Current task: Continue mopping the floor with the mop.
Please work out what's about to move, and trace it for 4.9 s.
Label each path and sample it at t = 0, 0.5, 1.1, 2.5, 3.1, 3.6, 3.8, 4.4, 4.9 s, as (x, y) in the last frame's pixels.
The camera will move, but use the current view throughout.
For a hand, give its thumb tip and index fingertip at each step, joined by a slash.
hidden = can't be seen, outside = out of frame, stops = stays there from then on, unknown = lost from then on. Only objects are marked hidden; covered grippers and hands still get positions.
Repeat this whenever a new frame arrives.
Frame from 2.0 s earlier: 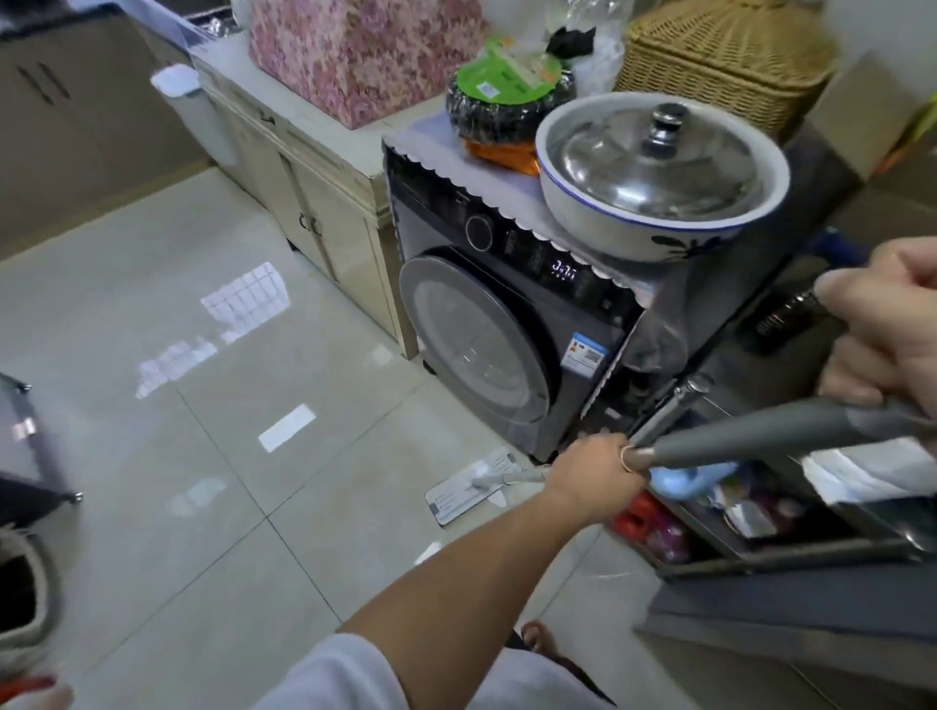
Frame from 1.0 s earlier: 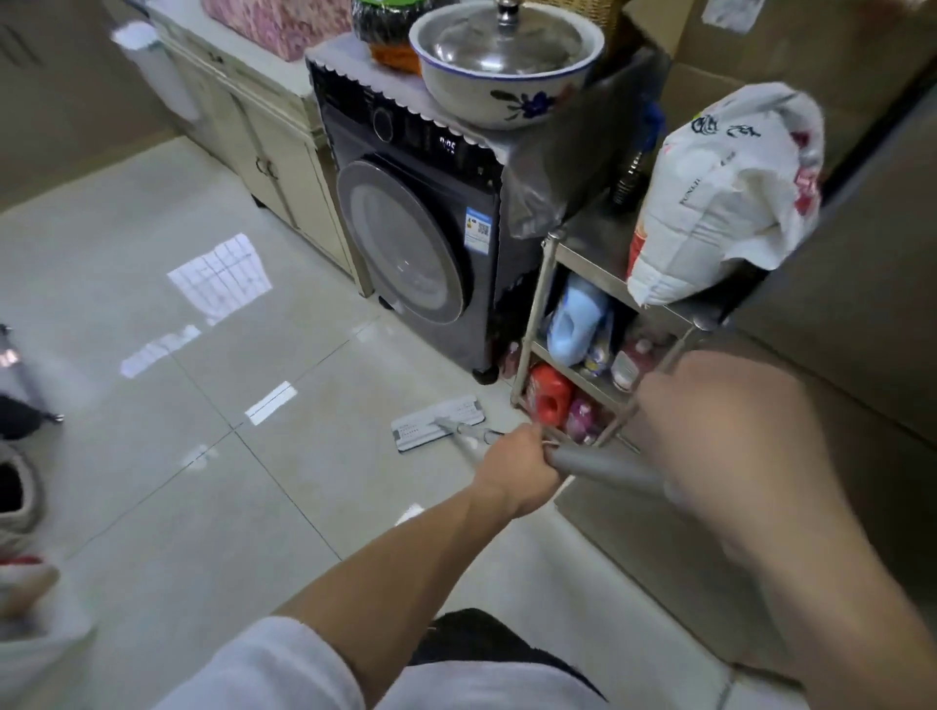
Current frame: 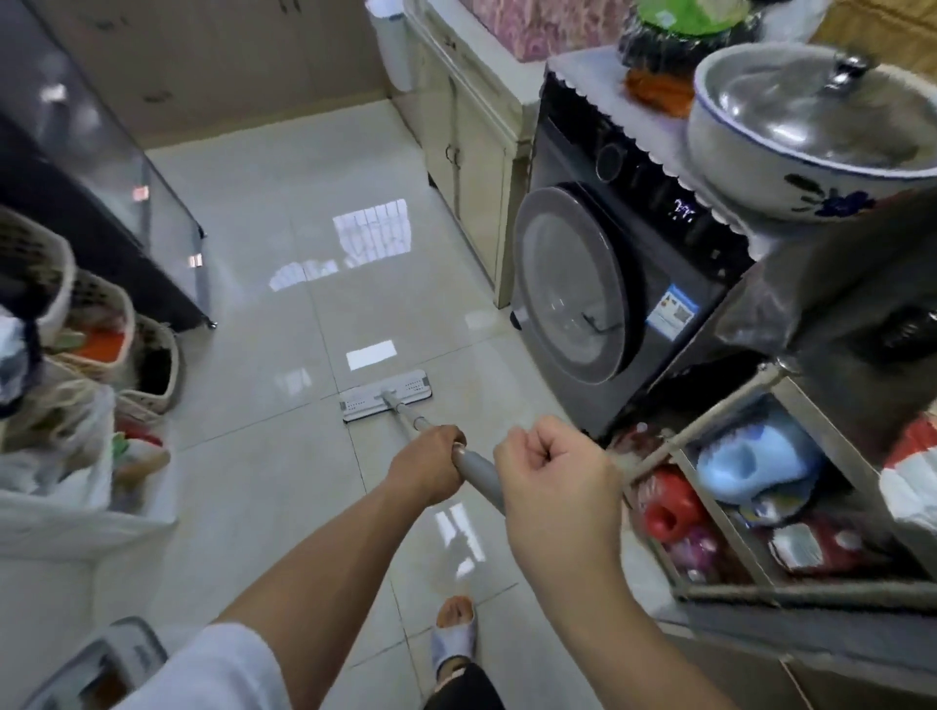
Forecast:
flat mop with grey handle: (436, 439) (411, 392) outside (111, 474) (225, 537) (130, 460) (129, 439) (293, 344) (310, 460)
left hand: (460, 458)/(463, 452) (436, 415)/(441, 404) outside (203, 476)/(202, 463) (315, 492)/(312, 479) (211, 438)/(210, 438) (221, 428)/(212, 435) (317, 364)/(324, 376) (336, 477)/(334, 479)
right hand: (516, 432)/(549, 485) (491, 344)/(513, 367) outside (110, 431)/(125, 455) (84, 442)/(191, 404) (57, 286)/(120, 285) (31, 265)/(118, 267) (88, 81)/(167, 90) (297, 312)/(342, 278)

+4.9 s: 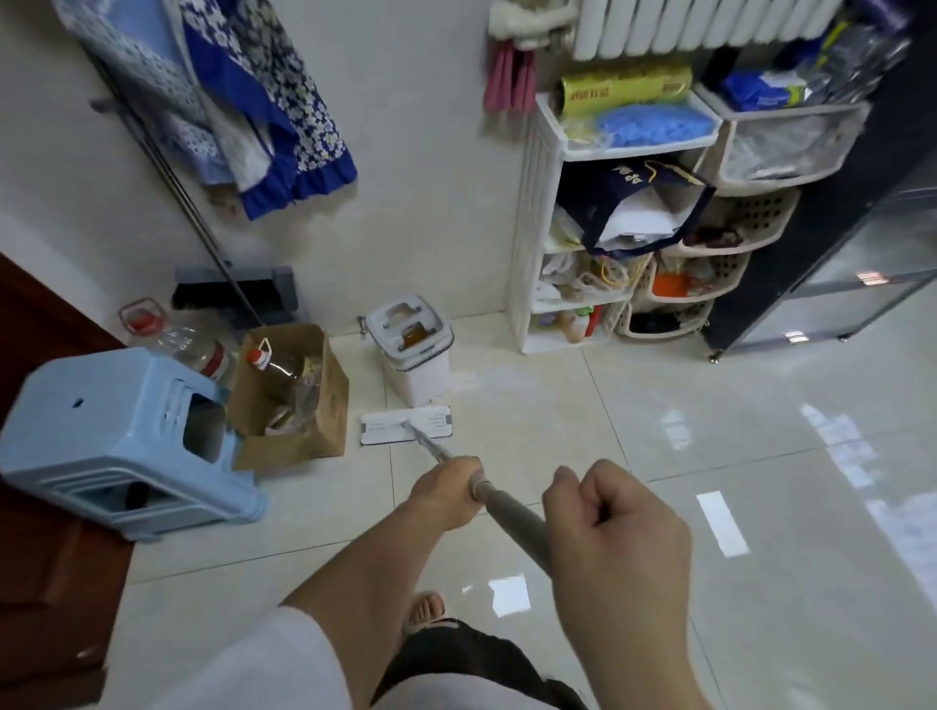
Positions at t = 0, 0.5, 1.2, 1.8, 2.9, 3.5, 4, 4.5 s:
flat mop with grey handle: (461, 473) (629, 465) (500, 254) (545, 281) (651, 398) (504, 311) (404, 280) (348, 301)
left hand: (478, 490)/(478, 488) (634, 484)/(638, 488) (507, 307)/(508, 307) (556, 331)/(557, 328) (633, 436)/(609, 438) (514, 327)/(512, 337) (459, 332)/(458, 343) (402, 341)/(388, 353)
right hand: (561, 475)/(603, 535) (869, 367)/(910, 437) (538, 200)/(553, 230) (634, 207)/(654, 241) (917, 23)/outside unknown

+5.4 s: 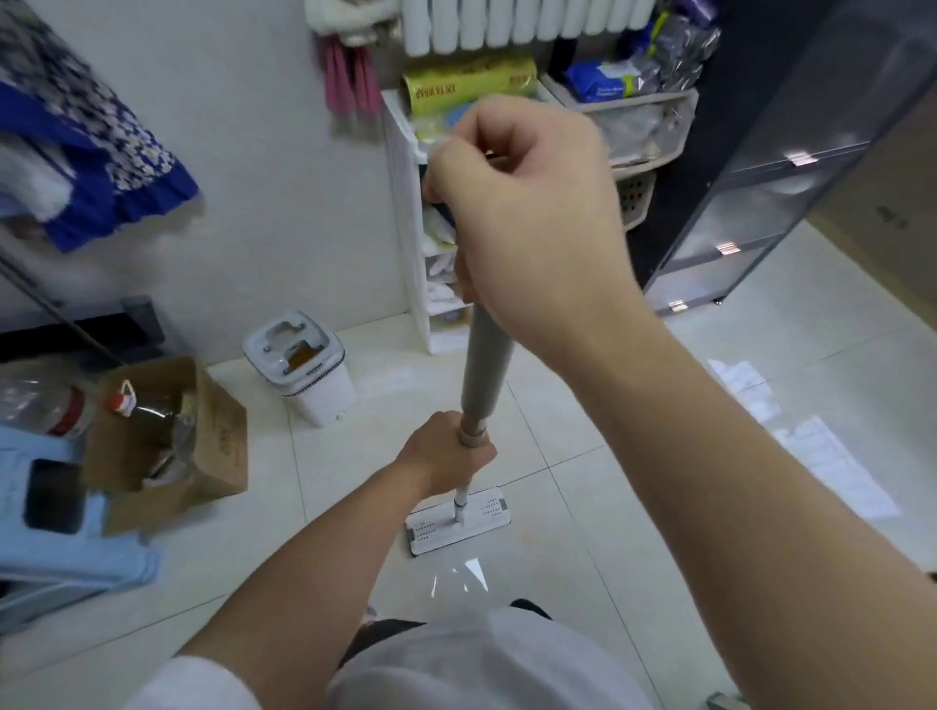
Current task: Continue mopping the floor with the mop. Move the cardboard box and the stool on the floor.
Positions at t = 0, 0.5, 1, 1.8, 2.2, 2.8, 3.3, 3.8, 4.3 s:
flat mop with grey handle: (471, 439) (177, 388) (82, 373) (128, 364) (166, 362) (293, 373) (349, 400) (316, 404) (45, 446)
grey and white mop bucket: (302, 366) (302, 366) (302, 366) (289, 343) (331, 361) (466, 450) (544, 529) (552, 546) hidden
left hand: (484, 448)/(469, 457) (247, 423)/(241, 425) (111, 362)/(128, 376) (159, 362)/(170, 365) (194, 367)/(201, 378) (309, 382)/(310, 401) (367, 409)/(361, 421) (342, 411)/(337, 422) (97, 439)/(107, 448)
right hand: (449, 161)/(464, 197) outside (366, 407)/(365, 413) (281, 329)/(282, 324) (314, 336)/(322, 333) (472, 435)/(478, 436) (553, 529)/(560, 526) (556, 540)/(556, 546) (378, 464)/(376, 472)

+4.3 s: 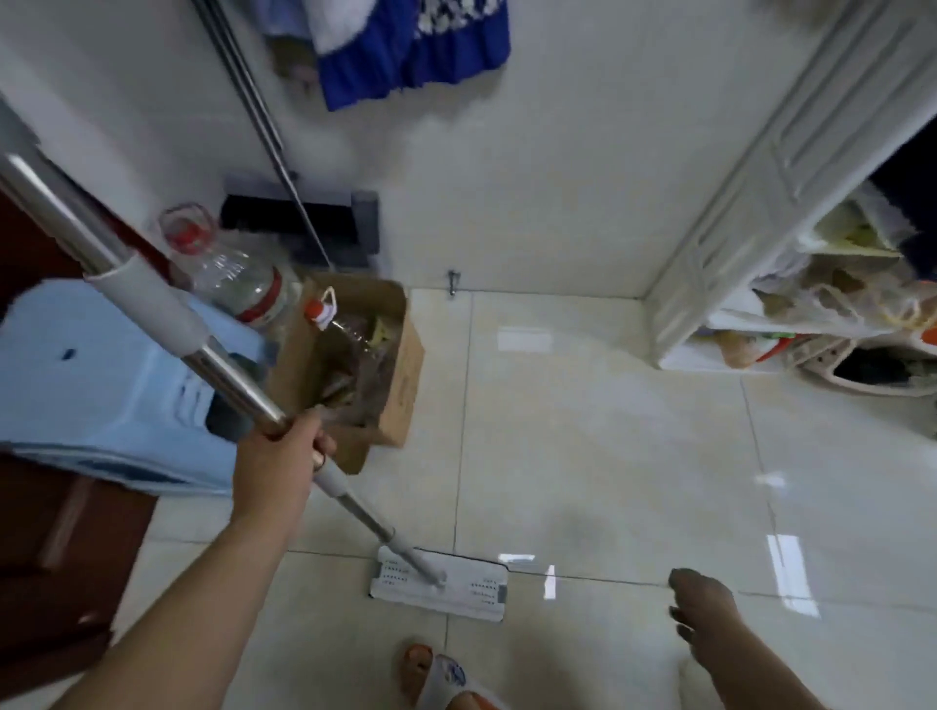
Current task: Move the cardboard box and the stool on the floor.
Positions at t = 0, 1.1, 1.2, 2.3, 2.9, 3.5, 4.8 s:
flat mop with grey handle: (256, 407) (240, 357) (284, 345) (513, 328) (217, 394) (40, 499) (359, 327)
open cardboard box with bottle inside: (348, 369) (447, 391) (486, 393) (769, 389) (788, 395) stops
light blue plastic stool: (117, 392) (117, 392) (117, 392) (117, 392) (117, 392) (104, 389) (630, 305)
left hand: (317, 414)/(326, 434) (295, 364)/(290, 385) (333, 357)/(336, 371) (534, 342)/(533, 355) (288, 408)/(285, 424) (110, 482)/(109, 502) (398, 348)/(400, 373)
right hand: (658, 584)/(654, 598) (463, 433)/(462, 439) (496, 451)/(499, 452) (755, 424)/(757, 427) (518, 427)/(513, 432) (188, 378)/(211, 400) (585, 326)/(574, 351)

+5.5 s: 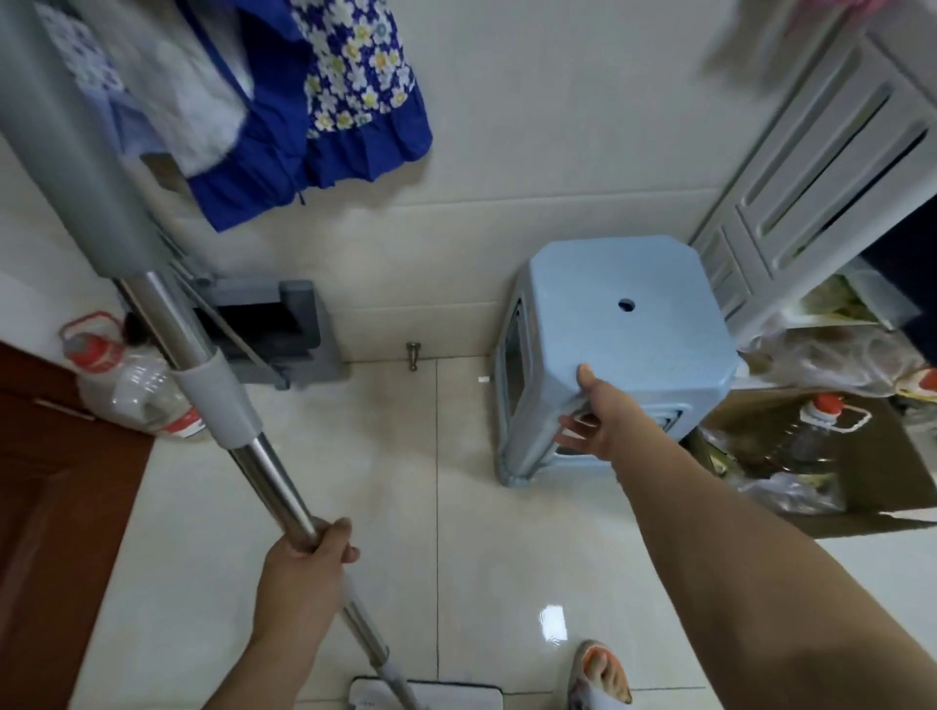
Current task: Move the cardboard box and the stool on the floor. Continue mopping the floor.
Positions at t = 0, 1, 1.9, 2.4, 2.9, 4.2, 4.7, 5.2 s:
flat mop with grey handle: (286, 505) hidden hidden outside hidden outside outside outside

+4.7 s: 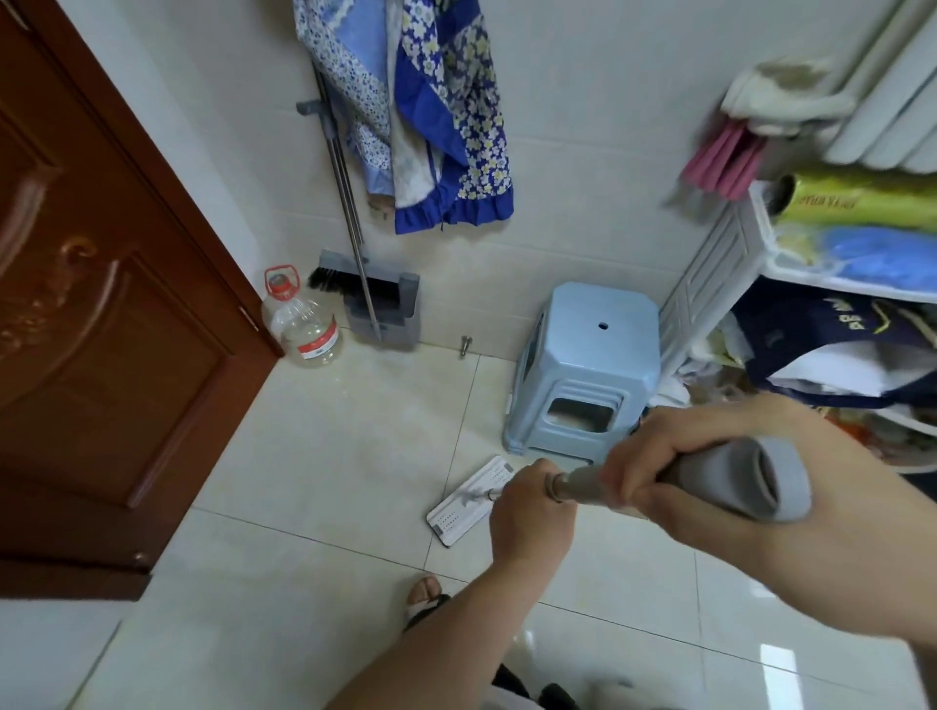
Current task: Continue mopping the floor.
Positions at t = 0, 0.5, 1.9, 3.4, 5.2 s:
flat mop with grey handle: (549, 487) (481, 359) (393, 347) (376, 378) (366, 533)
left hand: (559, 482)/(560, 496) (491, 375)/(492, 381) (411, 363)/(400, 358) (383, 406)/(387, 406) (371, 528)/(370, 533)

